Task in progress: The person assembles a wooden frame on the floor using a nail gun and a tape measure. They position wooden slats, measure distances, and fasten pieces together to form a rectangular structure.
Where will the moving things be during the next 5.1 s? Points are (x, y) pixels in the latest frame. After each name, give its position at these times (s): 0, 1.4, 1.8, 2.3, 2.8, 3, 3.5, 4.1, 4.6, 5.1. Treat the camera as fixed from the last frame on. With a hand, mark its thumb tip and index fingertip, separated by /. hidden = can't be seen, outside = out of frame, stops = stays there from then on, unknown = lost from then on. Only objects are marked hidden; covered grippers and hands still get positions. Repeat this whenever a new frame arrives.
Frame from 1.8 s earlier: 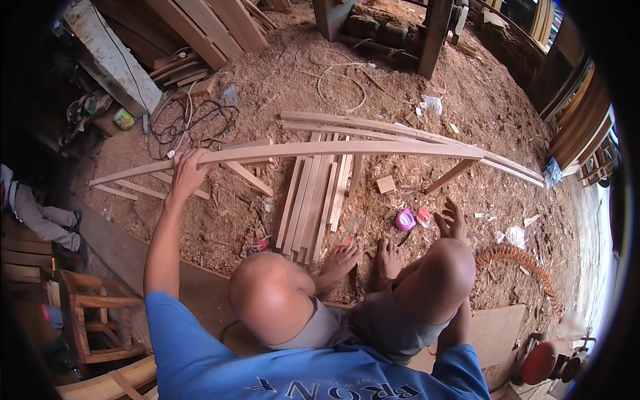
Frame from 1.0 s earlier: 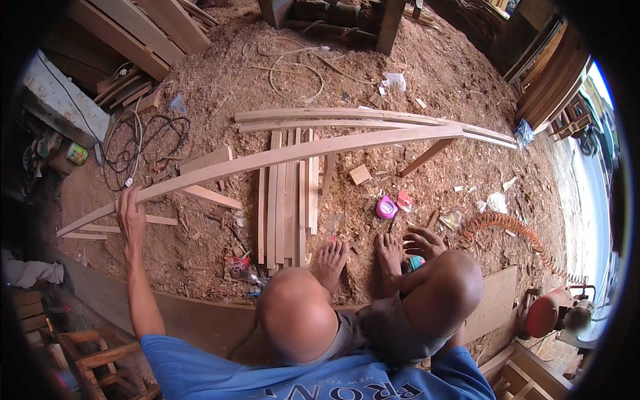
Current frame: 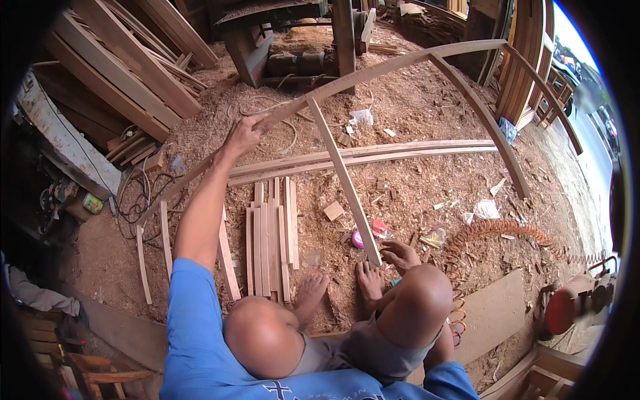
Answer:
wooden frame with short crosspieces: (292, 106) (360, 224) (364, 223) (357, 224) (346, 235) (358, 234) (356, 226) (323, 201) (316, 207) (327, 207)
long wooden slat: (375, 158) (375, 158) (375, 158) (375, 158) (375, 158) (375, 158) (375, 158) (375, 158) (340, 164) (319, 80)
left hand: (269, 126)/(269, 117) (358, 221)/(357, 224) (358, 216)/(361, 215) (247, 253)/(235, 248) (251, 226)/(242, 208) (272, 233)/(269, 222) (303, 222)/(288, 205) (302, 191)/(287, 173) (309, 209)/(293, 177) (307, 185)/(292, 161)
right hand: (384, 252)/(381, 243) (379, 215)/(376, 219) (382, 211)/(379, 215) (382, 211)/(378, 215) (432, 209)/(426, 211) (441, 206)/(437, 206) (447, 206)/(444, 209) (341, 203)/(336, 198) (337, 170)/(333, 161) (328, 94)/(326, 77)

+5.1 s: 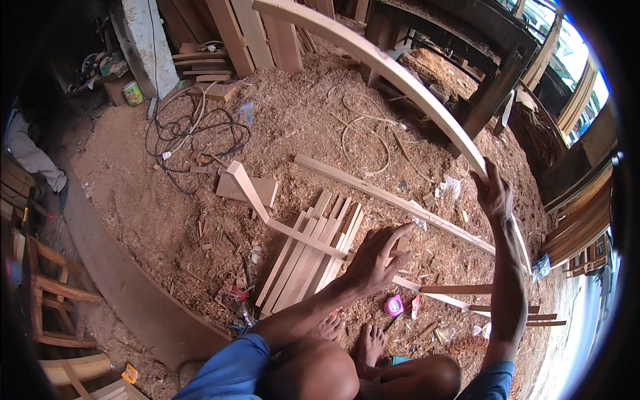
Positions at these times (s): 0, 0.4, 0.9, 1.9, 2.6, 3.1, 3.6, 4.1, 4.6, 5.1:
wooden frame with short crosspieces: (405, 283) (410, 295) (402, 298) (405, 298) (406, 291) (400, 291) stops
long wooden slat: (470, 150) (506, 160) (479, 233) (438, 235) (430, 238) (438, 232) (438, 227) (434, 223) (432, 217) (450, 233)
left hand: (404, 254)/(409, 224) (403, 249)/(398, 217) (408, 243)/(402, 216) (404, 252)/(402, 232) (397, 246)/(399, 222) (403, 240)/(403, 226) (228, 169)/(223, 150) (251, 152)/(252, 134) (253, 151)/(253, 133) (245, 150)/(244, 136)
right hand: (472, 173)/(482, 156) (511, 194)/(531, 154) (495, 270)/(507, 242) (444, 266)/(456, 238) (443, 265)/(454, 233) (448, 260)/(457, 232) (448, 255)/(457, 227) (447, 250)/(454, 222) (449, 251)/(457, 222) (478, 302)/(499, 281)

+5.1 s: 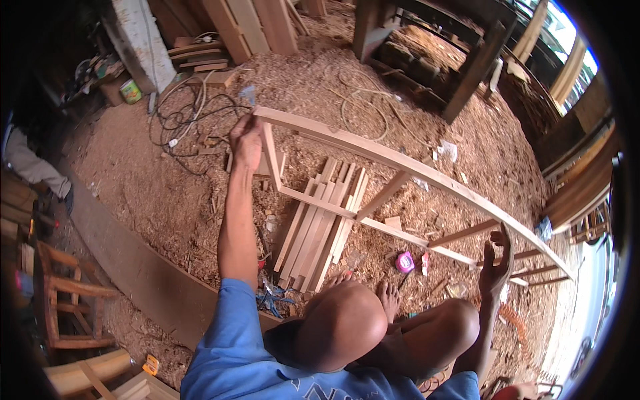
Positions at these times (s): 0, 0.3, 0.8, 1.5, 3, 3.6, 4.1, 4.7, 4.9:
long wooden slat: (450, 186) (452, 185) (441, 180) (425, 168) (430, 168) (427, 165) (433, 168) (458, 184) (459, 184)
teal pneumatic nail gun: (412, 315) (412, 315) (412, 315) hidden hidden hidden hidden hidden (429, 346)
left hand: (257, 121)/(255, 109) (223, 110)/(228, 102) (211, 108)/(219, 99) (266, 121)/(259, 106) (264, 115)/(262, 111) (264, 116)/(261, 111) (259, 114)/(256, 111) (233, 106)/(236, 103) (230, 103)/(238, 100)
right hand: (483, 244)/(499, 223) (415, 342)/(421, 332) (453, 265)/(466, 250) (399, 170)/(395, 143) (411, 165)/(404, 149) (408, 166)/(401, 148) (423, 165)/(431, 133) (395, 349)/(400, 346) (394, 344)/(399, 344)

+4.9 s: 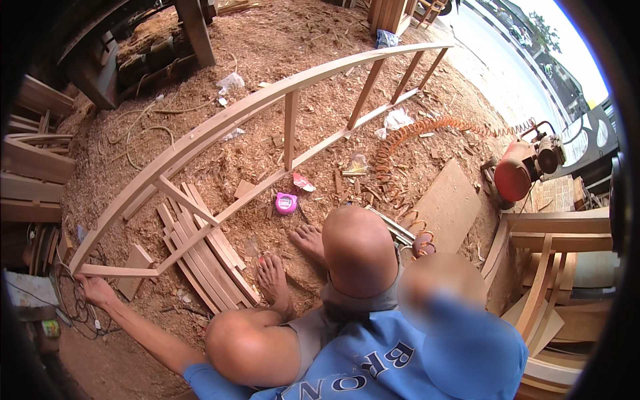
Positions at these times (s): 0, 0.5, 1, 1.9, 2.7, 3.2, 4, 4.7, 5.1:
wooden frame with short crosspieces: (266, 183) (265, 184) (231, 223) (215, 243) (215, 242) (213, 245) (247, 206) (253, 202) (251, 201)
long wooden slat: (260, 97) (263, 96) (192, 143) (175, 154) (180, 156) (175, 160) (218, 130) (230, 130) (221, 115)
teal pneumatic nail gun: (390, 226) (400, 164) (85, 140) (61, 208) (57, 205) (62, 205) (292, 117) (321, 166) (328, 163)
left hand: (74, 274)/(75, 263) (81, 264)/(82, 259) (88, 251)/(85, 250) (86, 251)/(86, 250) (87, 251)/(87, 250) (86, 252)/(86, 252) (81, 234)/(83, 235) (160, 193)/(153, 179) (161, 167)/(154, 159)
right hand: (363, 255)/(367, 249) (391, 179)/(395, 175) (55, 192)/(66, 175) (51, 250)/(56, 237) (45, 246)/(48, 230) (51, 247)/(55, 233) (283, 149)/(277, 125) (326, 189)/(321, 171) (329, 185)/(329, 168)

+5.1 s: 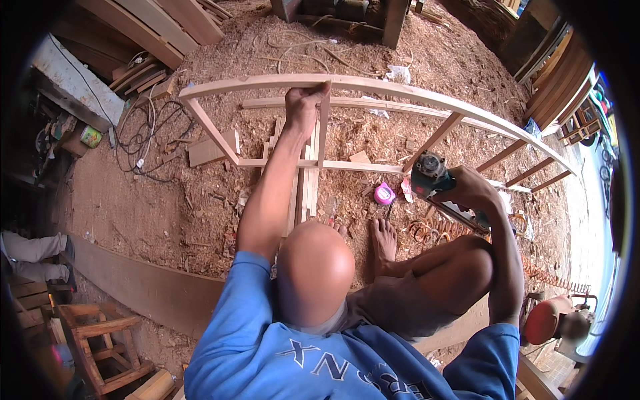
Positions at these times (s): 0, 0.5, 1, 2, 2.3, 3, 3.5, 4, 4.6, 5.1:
wooden frame with short crosspieces: (375, 167) (375, 168) (375, 168) (376, 168) (378, 168) (376, 169) (377, 162) (374, 159) (402, 166) (410, 165)
long wooden slat: (400, 90) (400, 83) (398, 76) (401, 76) (403, 78) (398, 77) (401, 87) (396, 95) (438, 112) (437, 114)
teal pneumatic nail gun: (443, 188) (451, 195) (447, 196) (451, 210) (449, 209) (444, 214) (421, 229) stops
pink tape measure: (384, 194) (384, 194) (384, 194) (384, 194) (384, 194) (384, 194) (384, 194) (381, 196) (378, 224) (378, 224)
left hand: (328, 87)/(325, 78) (331, 78)/(325, 73) (328, 68)/(321, 64) (326, 68)/(321, 64) (323, 69)/(316, 65) (325, 68)/(321, 67) (295, 70)/(301, 67) (260, 84)/(263, 76) (254, 91)/(264, 80) (209, 89)/(219, 78)
right hand: (437, 202)/(444, 191) (443, 209)/(452, 200) (439, 208)/(448, 203) (446, 220)/(456, 219) (444, 222)/(454, 219) (436, 220)/(447, 221) (401, 263)/(407, 262) (393, 257)/(403, 250) (456, 179)/(470, 176) (477, 168)/(479, 170)

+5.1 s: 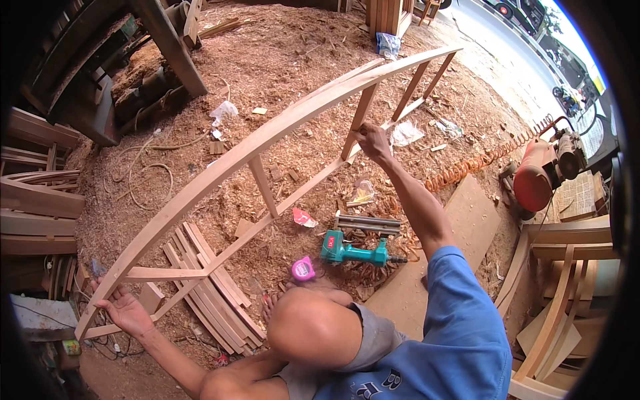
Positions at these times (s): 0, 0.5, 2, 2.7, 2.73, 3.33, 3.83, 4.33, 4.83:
wooden frame with short crosspieces: (275, 212) (208, 296) (222, 286) (193, 312) (195, 311) (199, 299) (196, 310) (192, 318) (202, 310)
long wooden slat: (260, 140) (157, 238) (177, 253) (154, 286) (154, 284) (154, 276) (144, 278) (162, 305) (155, 291)
left hand: (93, 297)/(93, 275) (69, 369)/(68, 356) (154, 284)/(136, 262) (129, 344)/(111, 367) (133, 343)/(117, 367) (158, 318)/(157, 323) (139, 362)/(138, 364) (139, 369)/(137, 372) (136, 368)/(126, 372)
right hand: (353, 134)/(357, 133) (250, 238)/(255, 229) (251, 282)/(239, 260) (368, 112)/(373, 97) (367, 112)/(372, 97) (360, 110)/(365, 103) (314, 136)/(322, 131) (290, 184)/(289, 178) (268, 200)/(276, 193)

